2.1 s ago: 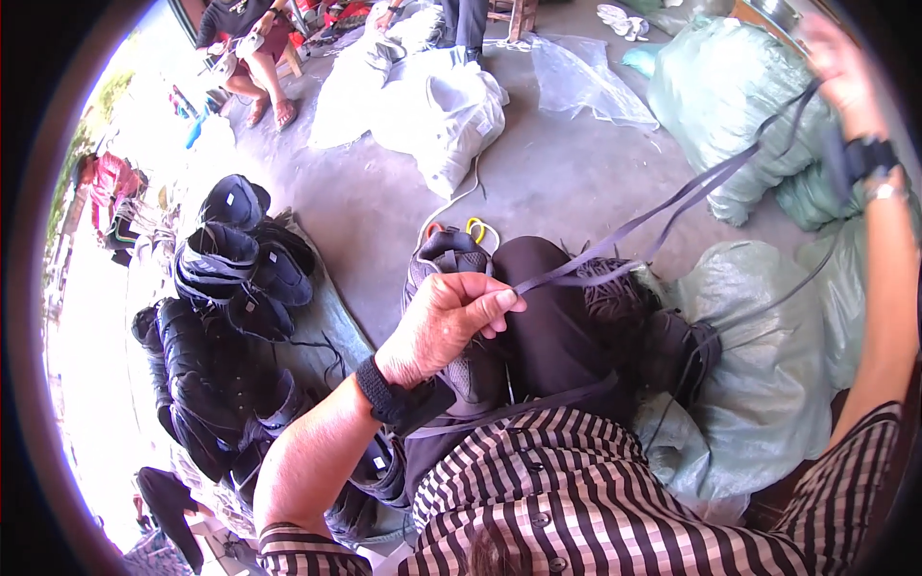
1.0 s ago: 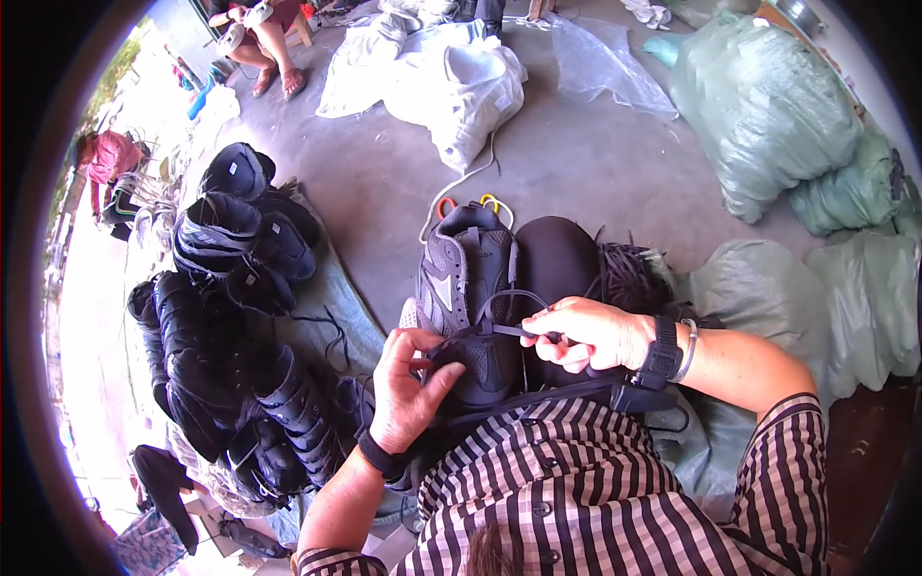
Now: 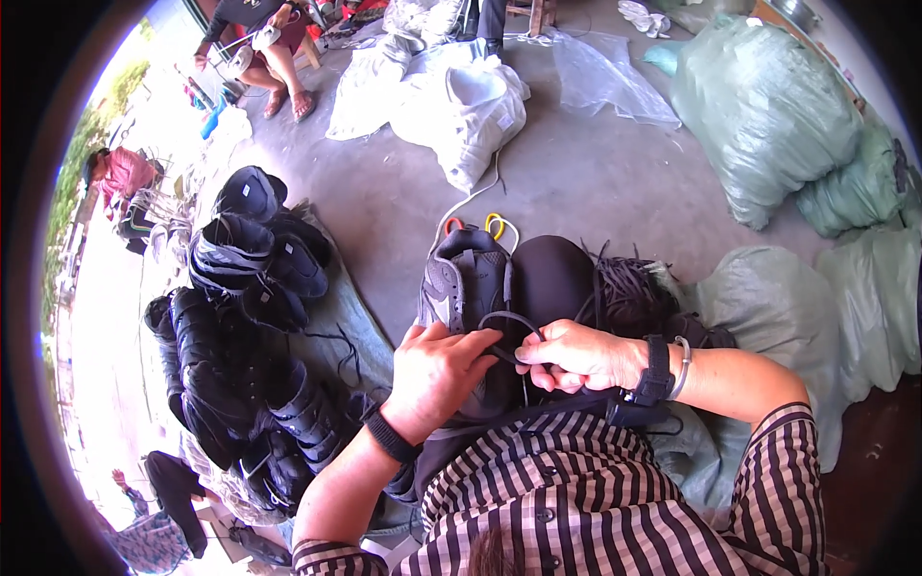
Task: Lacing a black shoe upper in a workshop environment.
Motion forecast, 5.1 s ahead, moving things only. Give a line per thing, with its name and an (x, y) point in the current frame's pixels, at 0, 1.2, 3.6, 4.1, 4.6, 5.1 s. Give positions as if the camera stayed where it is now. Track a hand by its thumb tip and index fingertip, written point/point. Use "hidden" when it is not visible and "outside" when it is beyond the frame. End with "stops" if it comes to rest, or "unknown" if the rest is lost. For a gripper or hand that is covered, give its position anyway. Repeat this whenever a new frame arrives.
flat black shoelace: (501, 338) (493, 257) (490, 339) stops
left hand: (492, 360)/(488, 340) (477, 415)/(486, 393) (437, 350)/(435, 377) (422, 334)/(436, 338) (417, 341)/(435, 347) (416, 342)/(429, 348)
right hand: (518, 353)/(523, 370) (507, 126)/(519, 155) (547, 260)/(530, 240) (525, 253)/(522, 253) (544, 266)/(521, 239) (542, 282)/(519, 263)

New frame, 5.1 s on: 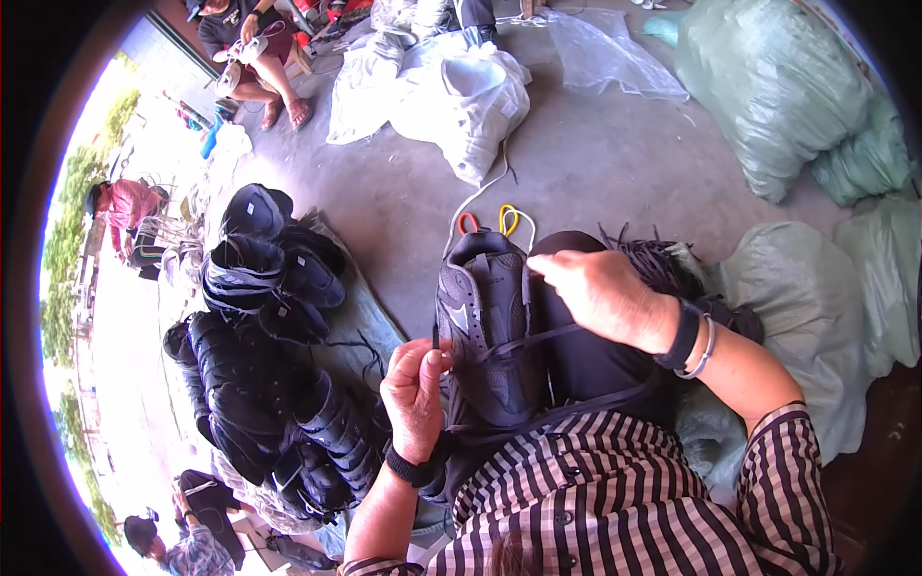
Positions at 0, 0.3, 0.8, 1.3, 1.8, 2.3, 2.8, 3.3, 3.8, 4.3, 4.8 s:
black shoe upper: (490, 327) (490, 327) (490, 327) (489, 327) (492, 320) (495, 319) (487, 314) (505, 310) (514, 310) (506, 318) (492, 322)
flat black shoelace: (507, 346) (504, 355) (504, 344) (503, 349) (508, 342) (503, 337) (498, 332) hidden hidden hidden (488, 337)
left hand: (436, 353)/(449, 356) (466, 373)/(472, 387) (458, 355)/(465, 363) (469, 353)/(470, 362) (479, 343)/(468, 339) (476, 351)/(477, 335) (475, 332)/(475, 321) (515, 294)/(516, 290) (530, 322)/(525, 312) (501, 288)/(494, 278) (192, 405)/(189, 403)
right hand: (561, 281)/(535, 264) (547, 358)/(556, 353) (545, 330)/(553, 326) (533, 341)/(539, 338) (540, 337)/(540, 329) (539, 339)/(527, 329) (538, 330)/(532, 324) (549, 334)/(537, 323) (548, 328)/(553, 322) (497, 336)/(500, 345) (832, 225)/(830, 217)

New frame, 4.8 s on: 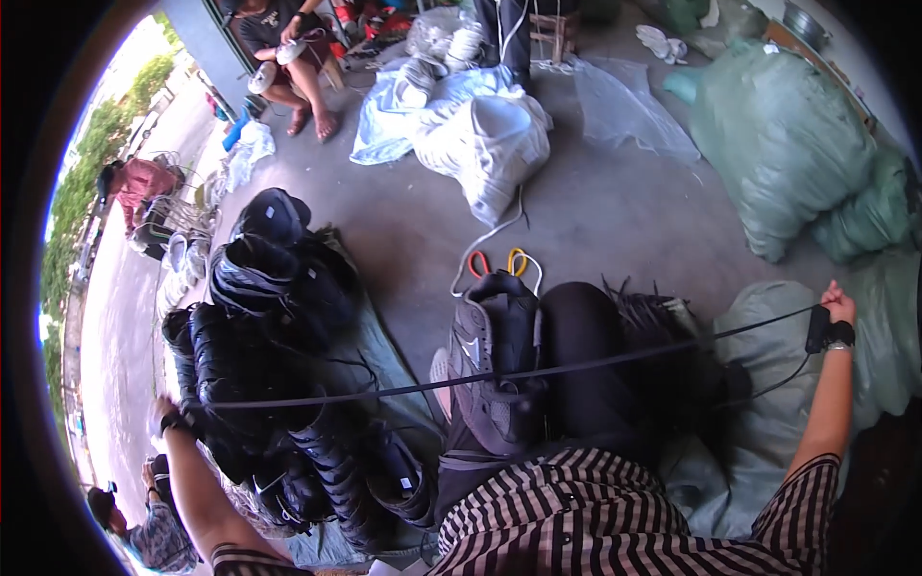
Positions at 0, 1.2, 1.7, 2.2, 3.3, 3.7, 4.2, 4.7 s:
flat black shoelace: (498, 377) (511, 386) (520, 382) (517, 381) (513, 379) (516, 377) (510, 383) (505, 381)
left hand: (171, 398)/(168, 395) (471, 404)/(472, 393) (499, 358)/(492, 352) (491, 383)/(476, 374) (483, 383)/(472, 378) (479, 394)/(454, 380) (460, 396)/(447, 399) (440, 355)/(441, 359)
right hand: (821, 286)/(819, 279) (576, 439)/(573, 432) (555, 376)/(557, 370) (578, 350)/(581, 352) (573, 387)/(560, 377) (606, 330)/(606, 335) (561, 401)/(565, 399) (548, 407)/(547, 397)

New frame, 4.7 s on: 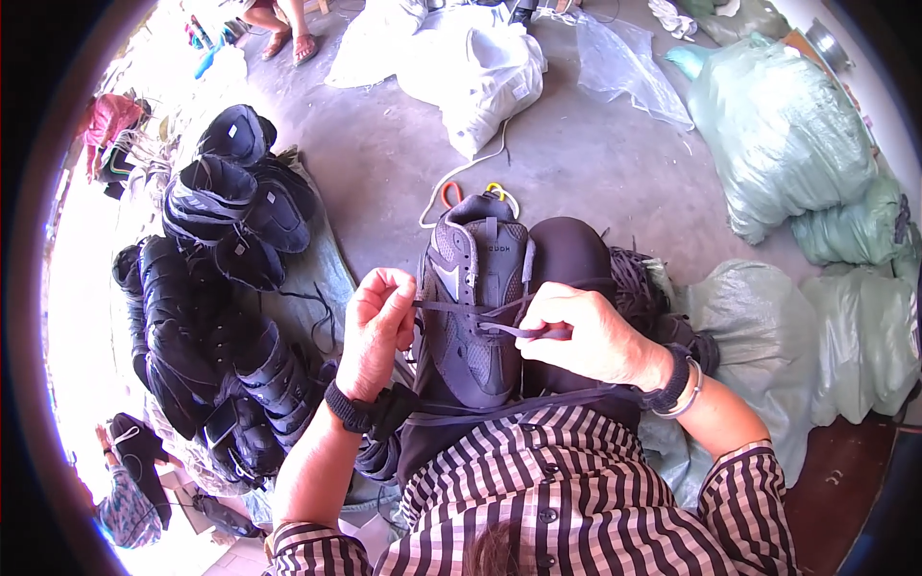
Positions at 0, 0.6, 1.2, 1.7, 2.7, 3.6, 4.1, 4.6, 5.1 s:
left hand: (408, 281)/(408, 287) (378, 262)/(381, 261) (368, 261)/(370, 263) (281, 255)/(286, 252) (434, 304)/(441, 298) (443, 316)/(439, 331) (451, 306)/(438, 318) (438, 313)/(462, 292) (483, 275)/(469, 285)
right hand: (526, 348)/(525, 337) (542, 319)/(541, 312) (546, 320)/(549, 317) (548, 318)/(547, 316) (625, 276)/(611, 276) (523, 314)/(531, 314) (534, 315)/(532, 311) (521, 311)/(525, 304) (527, 303)/(527, 299)

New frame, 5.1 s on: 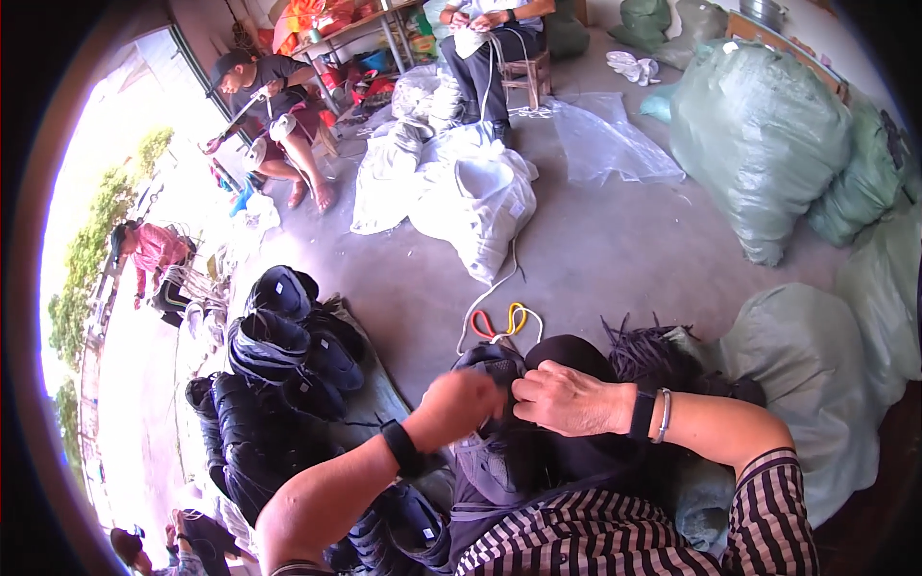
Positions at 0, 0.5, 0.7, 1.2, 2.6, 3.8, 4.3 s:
flat black shoelace: (497, 435) (512, 444) (520, 440) (485, 433) (494, 427) (494, 430) (508, 423)
left hand: (495, 399)/(487, 407) (520, 421)/(513, 412) (522, 425)/(510, 418) (475, 390)/(473, 390) (430, 411)/(434, 416) (446, 424)/(444, 421) (468, 432)/(451, 424)
right hand: (537, 413)/(536, 410) (537, 419)/(541, 416) (540, 418)/(544, 415) (490, 433)/(476, 416) (538, 451)/(540, 451) (554, 415)/(551, 413) (642, 340)/(639, 345)

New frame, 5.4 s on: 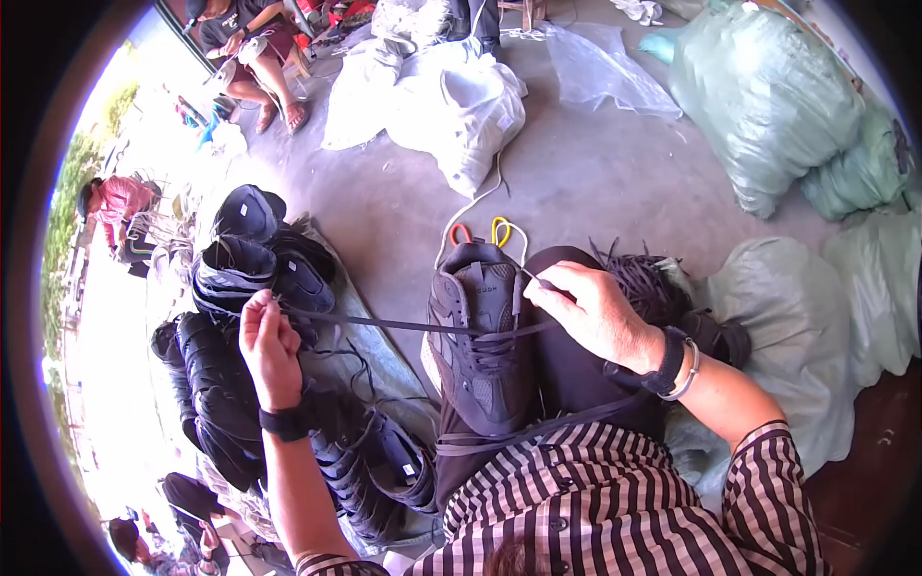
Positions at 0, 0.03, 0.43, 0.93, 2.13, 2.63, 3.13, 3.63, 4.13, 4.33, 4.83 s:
flat black shoelace: (487, 338) (487, 338) (489, 343) (493, 345) (491, 348) (487, 351) (486, 355) (485, 353) (508, 333) stops
left hand: (274, 300)/(272, 291) (277, 302)/(275, 294) (343, 349)/(353, 343) (417, 335)/(428, 324) (459, 336)/(455, 349) (451, 342)/(465, 315) (470, 338)/(454, 339) (461, 289)/(462, 299) (470, 322)/(468, 312) (460, 324)/(456, 316) (456, 326)/(452, 320)
right hand: (531, 306)/(535, 301) (534, 301)/(540, 295) (614, 297)/(615, 315) (547, 298)/(544, 296) (536, 326)/(531, 324) (526, 326)/(526, 319) (524, 329)/(528, 324) (527, 324)/(522, 320) (517, 186)/(511, 201) (534, 255)/(534, 268) (539, 263)/(528, 273)

